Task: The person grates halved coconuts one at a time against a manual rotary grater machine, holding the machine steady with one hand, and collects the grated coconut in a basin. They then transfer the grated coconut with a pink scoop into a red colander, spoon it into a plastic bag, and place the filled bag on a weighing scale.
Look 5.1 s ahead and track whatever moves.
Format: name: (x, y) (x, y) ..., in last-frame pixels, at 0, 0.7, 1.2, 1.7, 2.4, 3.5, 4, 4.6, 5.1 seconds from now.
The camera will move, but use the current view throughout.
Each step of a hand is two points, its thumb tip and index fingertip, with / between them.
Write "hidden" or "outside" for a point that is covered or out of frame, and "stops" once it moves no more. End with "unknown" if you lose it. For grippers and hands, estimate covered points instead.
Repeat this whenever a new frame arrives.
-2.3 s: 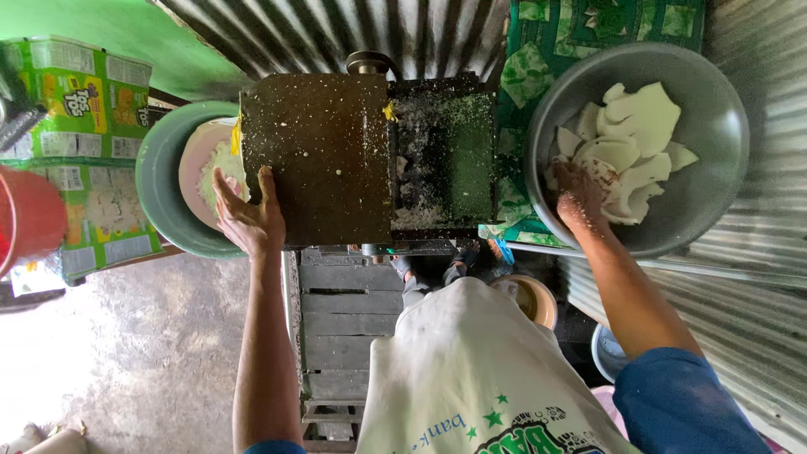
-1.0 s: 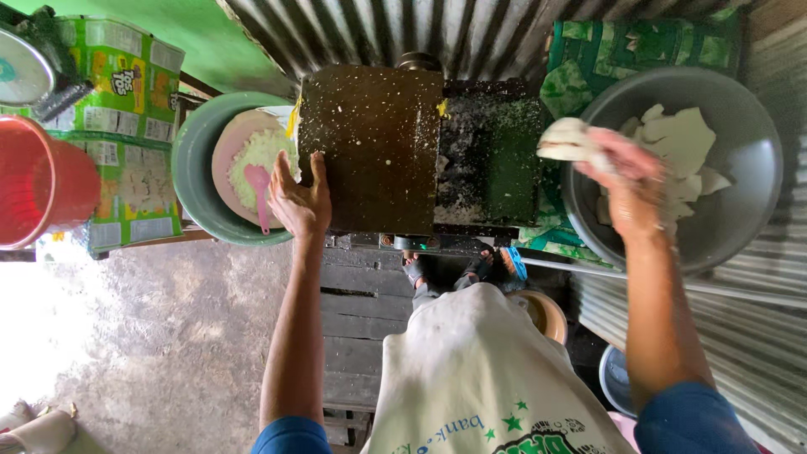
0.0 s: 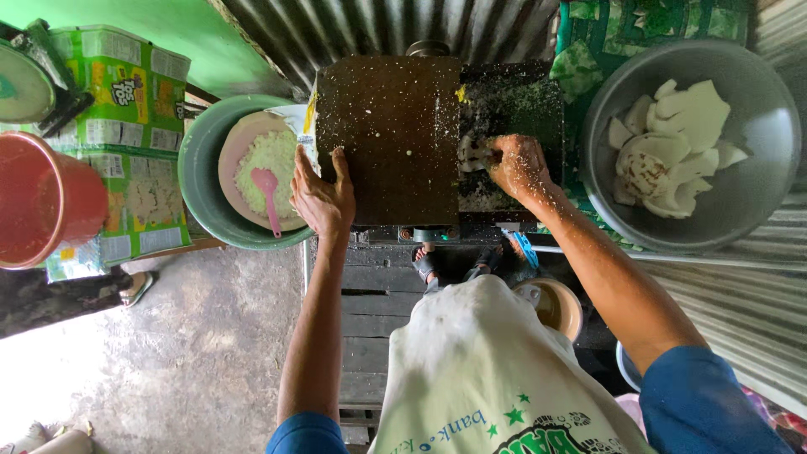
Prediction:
peeled white coconut chunk: (477, 153) (476, 157) (477, 158) (466, 161) (430, 171) (399, 186) hidden hidden hidden
rounded brown-flecked coconut chunk: (646, 168) (646, 168) (646, 168) (646, 168) (646, 168) (646, 168) (534, 215) (533, 206) (412, 215)
left hand: (338, 153)/(297, 147) (345, 159)/(290, 151) (343, 160)/(282, 155) (334, 163)/(269, 156) (295, 174)/(232, 169) (259, 196)/(196, 193) (225, 208)/(172, 204) (201, 207)/(169, 209) (198, 201)/(171, 204)
right hand: (484, 157)/(478, 144) (490, 160)/(495, 161) (495, 160)/(503, 166) (477, 160)/(470, 153) (440, 171)/(435, 165) (402, 177)/(391, 189) (524, 198)/(537, 187) (540, 211)/(545, 191) (435, 227)/(437, 180)

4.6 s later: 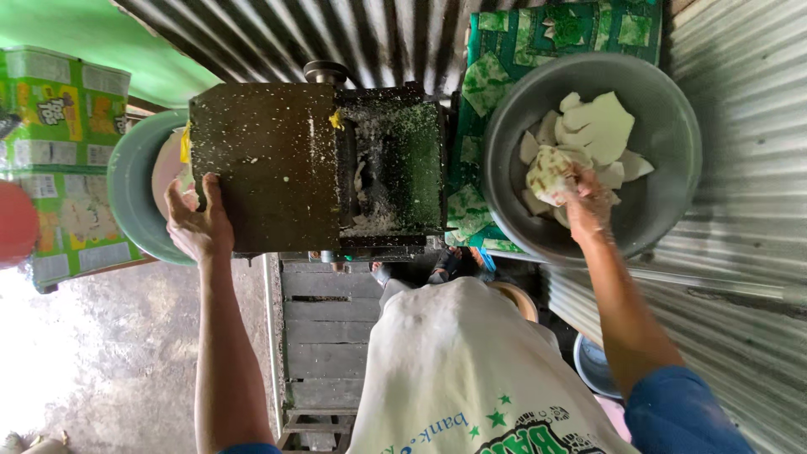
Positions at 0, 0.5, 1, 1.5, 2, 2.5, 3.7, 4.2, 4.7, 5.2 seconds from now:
rounded brown-flecked coconut chunk: (552, 174) (434, 175) (370, 172) (370, 165) (379, 165) (369, 164) (358, 164) (336, 168) (355, 171) hidden
left hand: (212, 176)/(177, 180) (208, 171)/(178, 177) (218, 166)/(174, 160) (226, 166)/(181, 159) (234, 169)/(188, 163) (235, 170)/(182, 165) (223, 171)/(173, 164) stops
right hand: (558, 180)/(563, 160) (462, 188)/(463, 139) (403, 173)/(399, 151) (411, 169)/(406, 151) (407, 173)/(416, 163) (400, 160)/(398, 142) (389, 152)/(387, 151) (364, 164)/(362, 173) (388, 149)/(403, 172) (391, 149)/(399, 167)

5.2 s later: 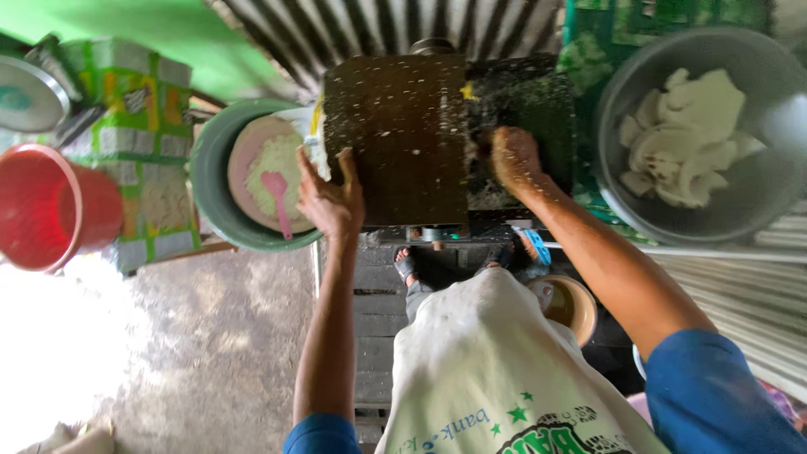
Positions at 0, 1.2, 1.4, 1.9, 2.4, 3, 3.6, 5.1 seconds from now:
domed white coconut half: hidden (666, 150) (666, 150) (658, 161) (659, 161) (518, 157) (478, 167) (463, 166)
left hand: (347, 155)/(297, 151) (324, 160)/(288, 160) (318, 162)/(285, 162) (315, 167)/(288, 168) (313, 163)/(289, 163) (322, 159)/(293, 161) (329, 164)/(297, 161) (328, 171)/(282, 165)
right hand: (494, 133)/(501, 151) (637, 171)/(661, 147) (625, 164)/(641, 146) (643, 174)/(647, 163) (687, 170)/(690, 149) (528, 154)/(517, 138) (489, 180)/(489, 158) (463, 185)/(466, 153)

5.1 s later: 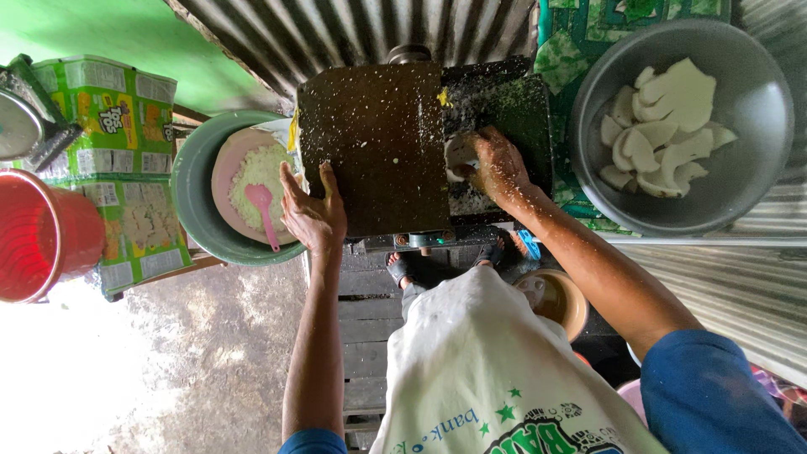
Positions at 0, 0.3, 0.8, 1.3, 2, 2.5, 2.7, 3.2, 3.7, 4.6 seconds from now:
domed white coconut half: (462, 155) (463, 157) (459, 157) (457, 157) (453, 161) (453, 167) (453, 168) (454, 164) (455, 164) (452, 173)
right hand: (461, 175)/(463, 143) (475, 171)/(475, 153) (480, 150)/(477, 152) (476, 152)/(477, 155) (462, 168)/(460, 151) (471, 175)/(470, 162) (474, 176)/(470, 165) (476, 168)/(467, 157) (469, 169)/(461, 159) (460, 180)/(461, 172)

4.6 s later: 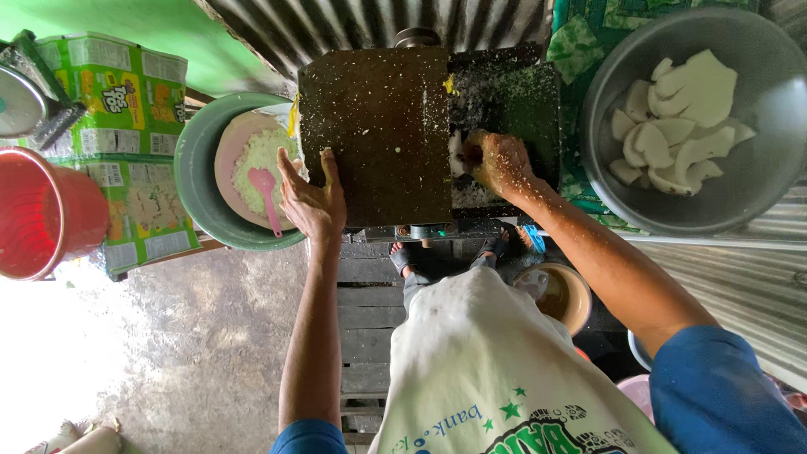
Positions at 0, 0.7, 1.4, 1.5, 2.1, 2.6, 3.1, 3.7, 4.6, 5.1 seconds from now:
domed white coconut half: (460, 151) (461, 145) (467, 143) (466, 147) (466, 148) (464, 152) (461, 148) (571, 116) hidden hidden
curved white coconut wedge: (653, 145) (653, 145) (653, 145) (653, 145) (653, 145) (653, 145) (653, 145) (653, 145) (591, 123) (477, 147)
left hand: (329, 154)/(277, 149) (329, 152)/(275, 148) (331, 153)/(276, 149) (330, 153)/(276, 149) (330, 152)/(272, 149) (330, 153)/(273, 148) (327, 153)/(271, 150) (321, 159)/(266, 157) (312, 153)/(270, 157) (324, 152)/(286, 150)
right hand: (468, 160)/(469, 151) (476, 126)/(463, 151) (476, 144)/(477, 131) (474, 142)/(468, 136) (471, 149)/(468, 136) (474, 149)/(464, 137) (474, 142)/(473, 141) (574, 117)/(573, 109) (620, 139)/(617, 111) (494, 151)/(482, 138)

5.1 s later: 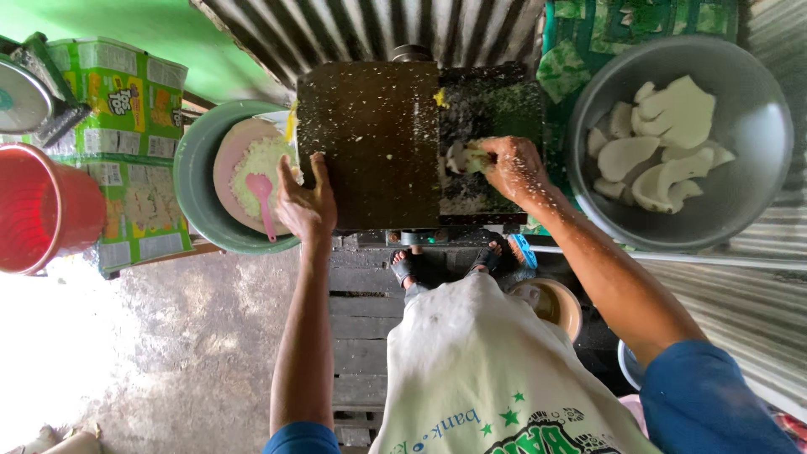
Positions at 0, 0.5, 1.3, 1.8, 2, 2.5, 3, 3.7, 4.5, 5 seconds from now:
curved white coconut wedge: (469, 158) (461, 156) (462, 158) (462, 159) (460, 158) (457, 158) (455, 157) (515, 236) (288, 250) hidden
left hand: (319, 156)/(282, 153) (325, 157)/(284, 150) (329, 158)/(280, 155) (330, 158)/(281, 154) (329, 158)/(279, 154) (326, 156)/(275, 154) (324, 157)/(271, 154) (326, 283)/(303, 274) (262, 273)/(256, 269) (248, 219)/(247, 203)
right hand: (485, 162)/(474, 148) (478, 164)/(472, 155) (477, 134)/(470, 148) (479, 166)/(470, 156) (476, 164)/(467, 157) (467, 150)/(462, 159) (456, 152)/(457, 162) (513, 243)/(512, 235) (276, 249)/(281, 236) (278, 231)/(285, 222)

